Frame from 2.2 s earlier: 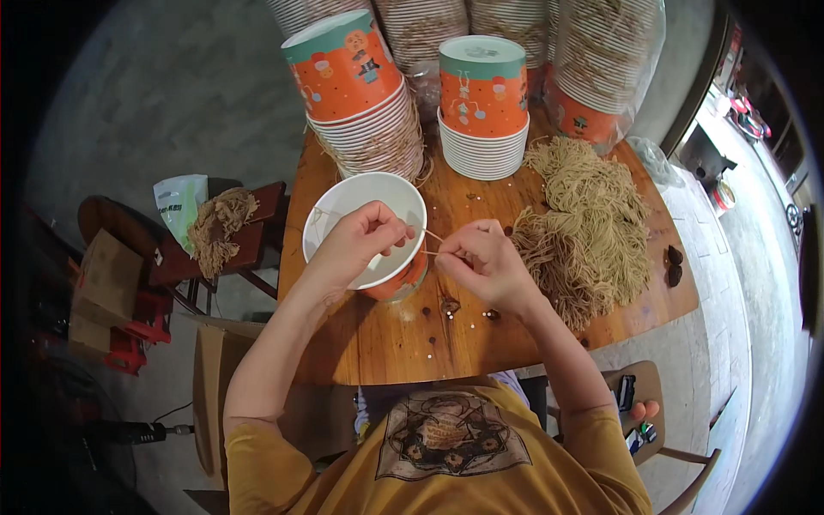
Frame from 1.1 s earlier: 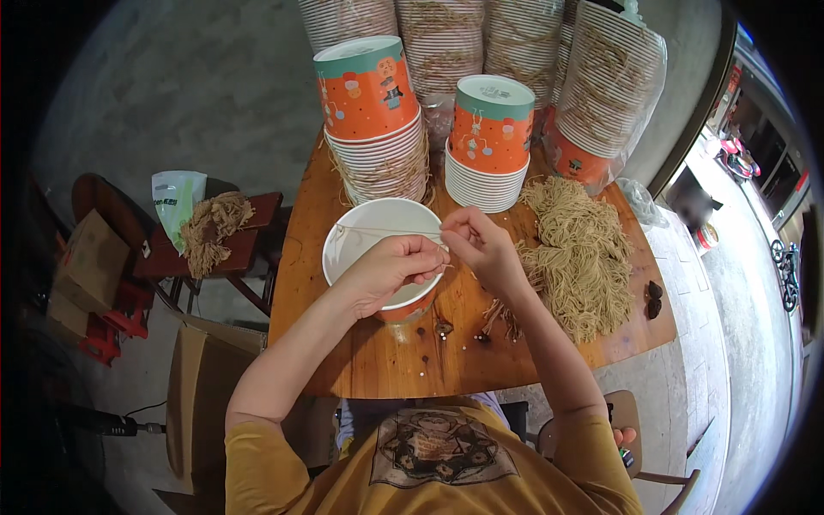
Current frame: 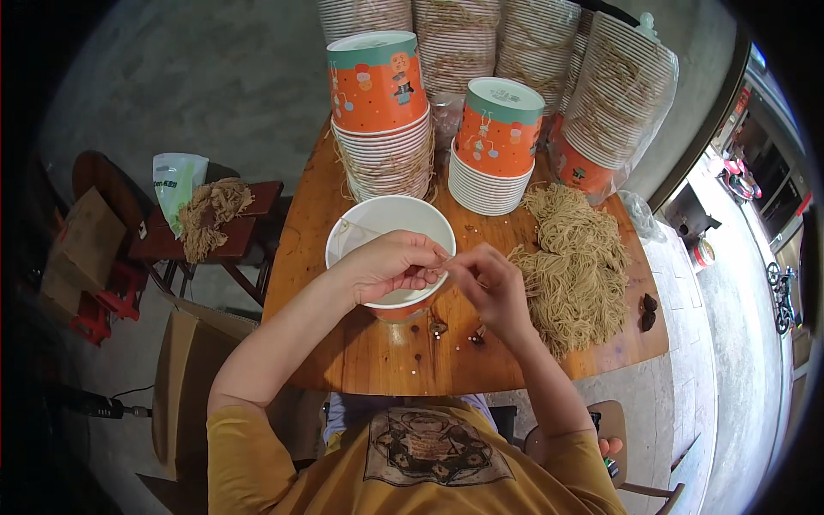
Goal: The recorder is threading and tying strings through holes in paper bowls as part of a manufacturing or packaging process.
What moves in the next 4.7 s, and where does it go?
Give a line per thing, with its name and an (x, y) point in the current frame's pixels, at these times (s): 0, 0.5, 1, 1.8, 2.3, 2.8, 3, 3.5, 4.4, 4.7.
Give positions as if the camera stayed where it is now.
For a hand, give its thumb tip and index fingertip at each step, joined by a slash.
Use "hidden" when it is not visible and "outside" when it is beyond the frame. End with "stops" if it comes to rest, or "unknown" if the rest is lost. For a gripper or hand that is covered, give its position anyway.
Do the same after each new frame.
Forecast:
left hand: (436, 261)/(444, 259) (434, 278)/(438, 262) (432, 282)/(439, 255) (437, 271)/(450, 234) (424, 264)/(429, 248) (436, 274)/(433, 263) (436, 271)/(432, 266) (439, 270)/(440, 264) (437, 281)/(438, 271) (435, 279)/(435, 275)

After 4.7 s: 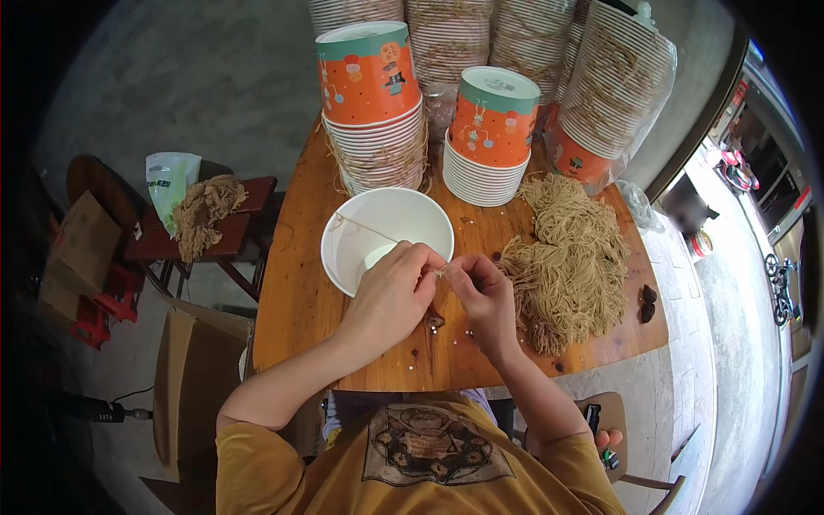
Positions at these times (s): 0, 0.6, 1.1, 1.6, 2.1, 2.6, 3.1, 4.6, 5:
tan twine string: (409, 248) (409, 252) (409, 254) (410, 253) (409, 249) (411, 251) (411, 252) (433, 240) (431, 246)
left hand: (431, 273)/(430, 269) (432, 265)/(426, 254) (431, 265)/(429, 246) (432, 267)/(426, 267) (428, 264)/(430, 257) (431, 268)/(433, 267) (438, 267)/(433, 264) (451, 263)/(451, 272) (448, 260)/(448, 268)
right hand: (450, 272)/(449, 273) (447, 273)/(447, 272) (444, 278)/(448, 275) (444, 280)/(449, 276) (444, 274)/(442, 274) (448, 272)/(442, 269) (454, 271)/(443, 269) (472, 261)/(476, 257) (440, 283)/(452, 282)

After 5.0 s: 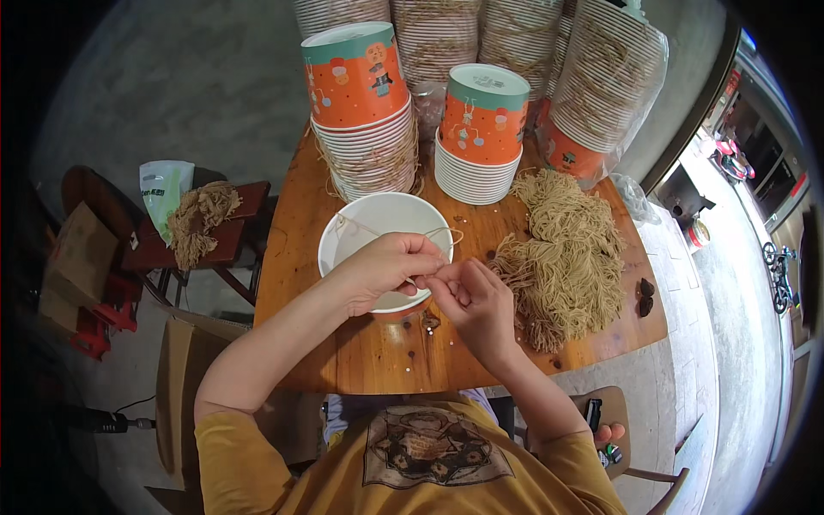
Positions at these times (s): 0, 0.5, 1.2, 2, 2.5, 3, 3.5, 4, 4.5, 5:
tan twine string: (425, 247) (422, 255) (423, 262) stops
left hand: (442, 261)/(442, 269) (439, 269)/(443, 269) (442, 260)/(446, 266) (446, 268)/(448, 267) (442, 279)/(440, 267) (438, 268)/(431, 260) (426, 267)/(429, 252) (439, 273)/(434, 266) (441, 268)/(440, 250) (445, 274)/(442, 252)
right hand: (435, 284)/(447, 283) (457, 264)/(445, 241) (456, 285)/(469, 282) (467, 263)/(465, 246) (458, 275)/(460, 262) (453, 276)/(462, 269) stops

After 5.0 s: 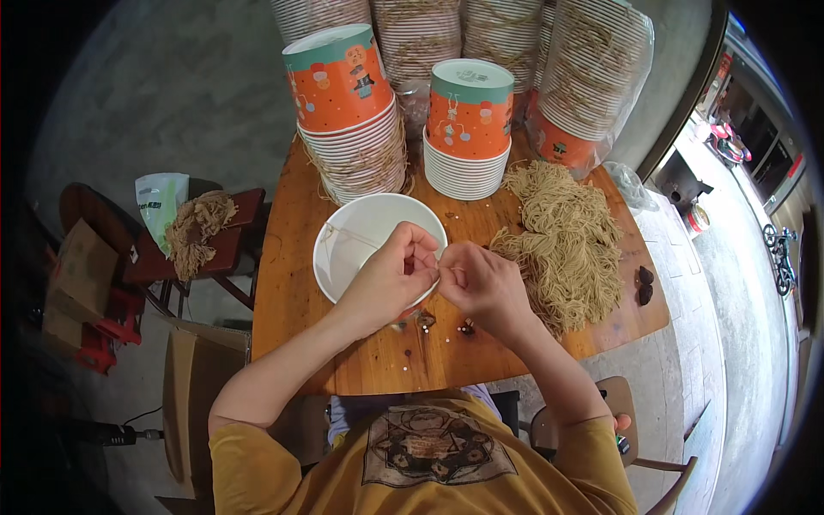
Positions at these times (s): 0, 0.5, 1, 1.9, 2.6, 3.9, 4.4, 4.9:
left hand: (437, 272)/(433, 250) (437, 275)/(437, 255) (436, 275)/(437, 255) (423, 269)/(423, 258) (432, 282)/(425, 282) (425, 271)/(420, 269) (427, 274)/(421, 271) (429, 307)/(412, 292)
right hand: (448, 275)/(456, 269) (458, 254)/(448, 262) (467, 250)/(453, 264) (454, 281)/(456, 265) (458, 285)/(463, 275) (451, 286)/(456, 276) (442, 287)/(450, 276) (469, 284)/(468, 274)

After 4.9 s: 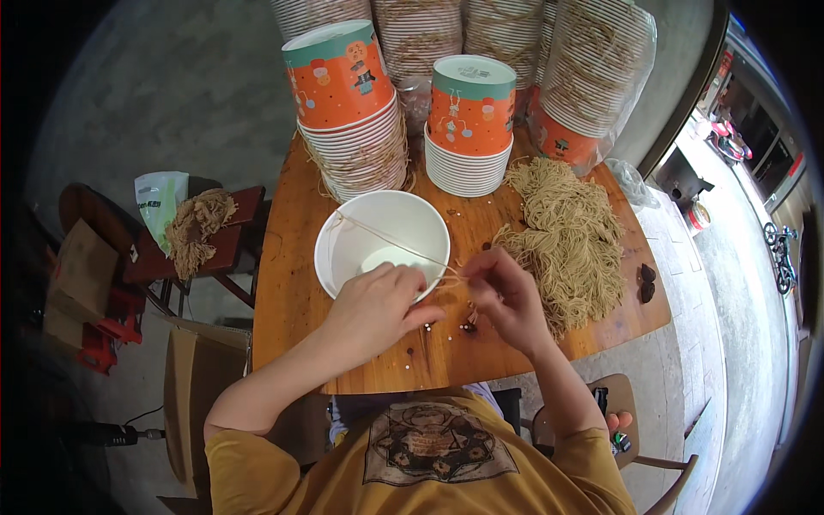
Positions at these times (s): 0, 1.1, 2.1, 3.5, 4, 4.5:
orange and teal paper bowl: (382, 251) (338, 311) (333, 45) (336, 71) stops
tan twine string: (407, 250) (405, 242) (347, 123) hidden hidden hidden
orange and teal paper bowl: (472, 104) (472, 104) (472, 104) (477, 77) (493, 38) (496, 49)
left hand: (431, 305)/(413, 291) (349, 229)/(353, 229) (319, 51)/(282, 30) (328, 186)/(327, 172) (430, 131)/(431, 118) (396, 83)/(421, 63)
right hand: (471, 282)/(470, 272) (428, 273)/(415, 240) (380, 84)/(373, 105) (463, 52)/(474, 38) (480, 20)/(491, 3) (554, 72)/(584, 18)

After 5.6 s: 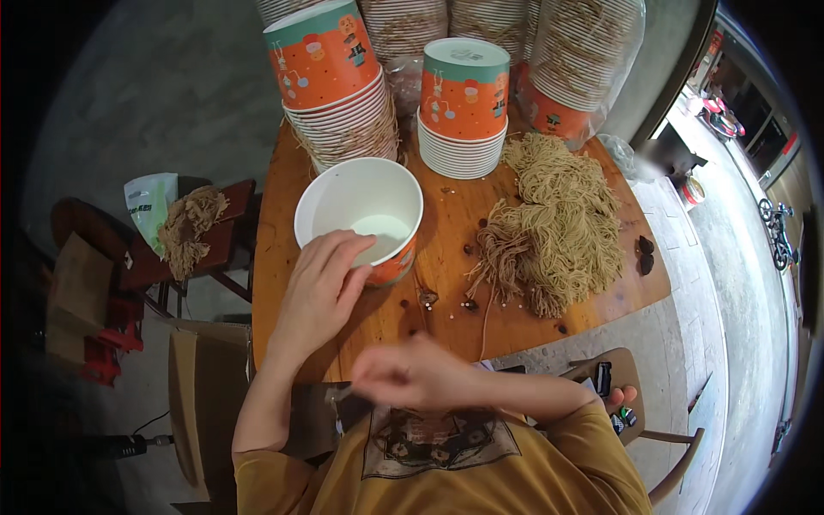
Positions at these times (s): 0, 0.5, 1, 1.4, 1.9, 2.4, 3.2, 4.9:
orange and teal paper bowl: (362, 219) (359, 220) (359, 220) (359, 220) (359, 220) (373, 233) (360, 238) (361, 220)
tan twine string: (484, 337) (422, 296) (420, 299) (413, 314) (425, 301) (436, 274) (407, 260) (422, 248)
left hand: (364, 268)/(369, 239) (396, 294)/(399, 282) (402, 284)/(405, 317) (408, 321)/(400, 331) (412, 300)/(397, 290) (349, 239)/(352, 230) (320, 252)/(332, 224) (377, 165)/(381, 178)
right hand: (369, 384)/(368, 377) (424, 290)/(426, 292) (422, 298)/(426, 298) (421, 315)/(421, 314) (431, 301)/(433, 301) (435, 265)/(439, 269) (409, 252)/(411, 254) (410, 245)/(411, 250)

